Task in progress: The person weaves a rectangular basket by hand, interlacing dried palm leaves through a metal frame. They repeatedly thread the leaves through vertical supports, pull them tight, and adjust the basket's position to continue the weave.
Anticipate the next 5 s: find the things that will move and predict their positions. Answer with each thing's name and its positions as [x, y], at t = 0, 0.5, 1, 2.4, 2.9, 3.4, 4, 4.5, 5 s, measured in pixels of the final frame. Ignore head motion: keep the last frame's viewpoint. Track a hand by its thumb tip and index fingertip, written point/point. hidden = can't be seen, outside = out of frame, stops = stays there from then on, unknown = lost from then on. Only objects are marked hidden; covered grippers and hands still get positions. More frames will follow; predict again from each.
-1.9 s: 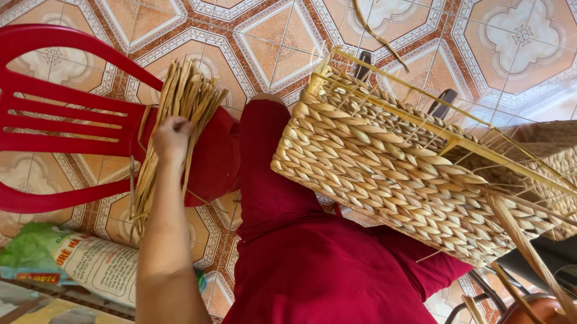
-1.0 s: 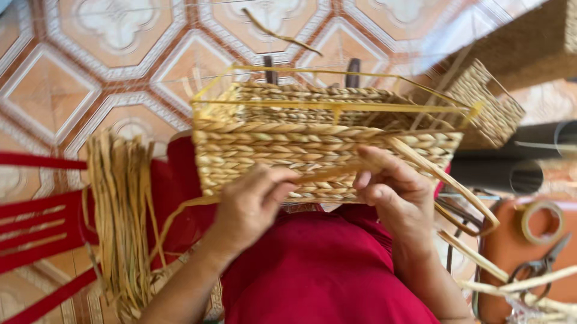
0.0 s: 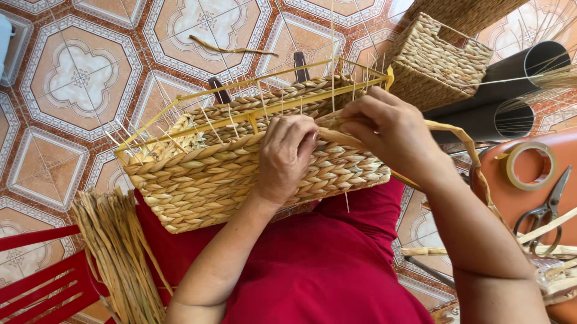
long dried palm leaf strand: [462, 135] [459, 123] [464, 128] [476, 136] [471, 171] [450, 178] [395, 189] [395, 187] [476, 155]
long dried palm leaf strand: [361, 146] [435, 166] [352, 138] [406, 37] [377, 74] [426, 85] [372, 108] [376, 112] [359, 119]
left hand: [318, 132]/[316, 127] [311, 140]/[313, 137] [320, 114]/[315, 111] [324, 114]/[321, 111] [326, 117]/[328, 114] [327, 114]/[328, 112] [335, 114]/[340, 110] [322, 106]/[324, 93] [349, 120]/[348, 113]
right hand: [349, 127]/[348, 117] [317, 128]/[317, 106] [353, 139]/[363, 126] [350, 99]/[354, 98] [355, 103]/[362, 98] [432, 67]/[424, 67] [375, 114]/[371, 88] [394, 115]/[402, 105] [368, 135]/[362, 113]

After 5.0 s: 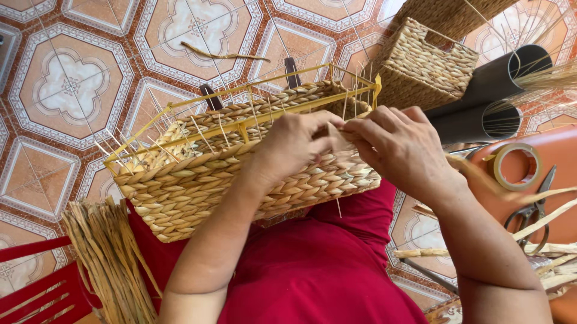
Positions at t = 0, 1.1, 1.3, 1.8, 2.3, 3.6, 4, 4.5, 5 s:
long dried palm leaf strand: [455, 164] [445, 95] [465, 139] [431, 125] [365, 125] [382, 139] [451, 125] [409, 94] [387, 111]
long dried palm leaf strand: [347, 131] [366, 146] [369, 147] [366, 141] [405, 81] [403, 108] [367, 127] hidden hidden
left hand: [338, 131]/[337, 124] [343, 123]/[347, 115] [344, 115]/[346, 107] [344, 115]/[344, 109] [341, 111]/[342, 109] [346, 122]/[343, 109] [360, 120]/[363, 113] [365, 122]/[361, 115] [365, 126]/[363, 114]
right hand: [356, 146]/[350, 125] [357, 129]/[361, 109] [356, 123]/[366, 118] [379, 148]/[387, 142] [366, 108]/[360, 98] [384, 134]/[394, 115] [377, 127]/[372, 120] [428, 79]/[436, 66] [408, 92]/[385, 83]

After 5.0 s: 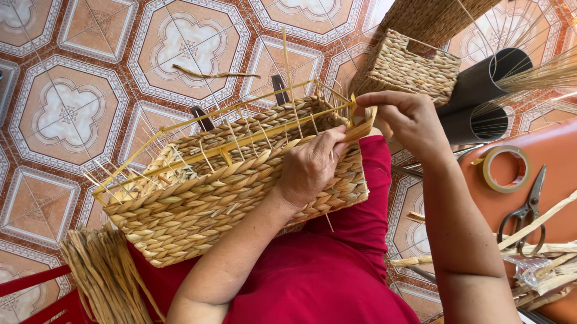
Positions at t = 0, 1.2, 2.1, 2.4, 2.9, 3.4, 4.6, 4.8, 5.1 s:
rectangular woven basket on a yellow metal frame: [233, 176] [231, 179] [236, 176] [239, 174] [237, 174] [232, 184] stops
long dried palm leaf strand: [365, 126] [364, 133] [346, 60] [325, 63] [324, 58] [239, 80] [416, 111] [403, 98] [374, 152]
long dried palm leaf strand: hidden [366, 122] [353, 130] [378, 141] [364, 127] [384, 155] [403, 128] [395, 137] [416, 128]
left hand: [345, 142]/[341, 132] [343, 139]/[340, 131] [347, 136]/[339, 121] [349, 119]/[343, 113] [350, 123]/[340, 116] [341, 123]/[338, 118] [334, 135]/[341, 123] [336, 135]/[340, 120] [335, 132]/[339, 126]
right hand: [385, 106]/[362, 99] [384, 127]/[380, 113] [361, 127]/[350, 115] [364, 105]/[367, 101] [363, 103]/[367, 95] [369, 115]/[361, 109] [505, 99]/[511, 94] [474, 97]/[462, 91] [460, 120]/[447, 108]

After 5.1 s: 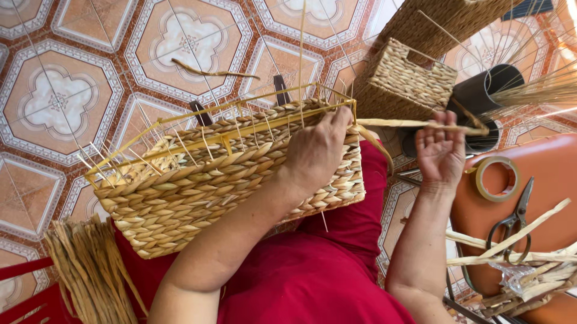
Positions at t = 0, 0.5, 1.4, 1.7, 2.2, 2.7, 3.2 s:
rectangular woven basket on a yellow metal frame: [231, 175] [235, 174] [226, 202] [259, 274] [268, 291] outside outside
long dried palm leaf strand: [377, 146] [376, 131] [284, 114] [187, 301] outside outside outside
long dried palm leaf strand: [419, 124] [431, 124] [336, 160] outside outside outside outside
left hand: [338, 124]/[342, 118] [342, 122]/[352, 121] [237, 141]/[224, 146] outside outside outside outside
right hand: [462, 120]/[449, 108] [393, 113]/[389, 107] [373, 164]/[377, 139] [415, 225]/[398, 171] [356, 284]/[359, 244] outside outside

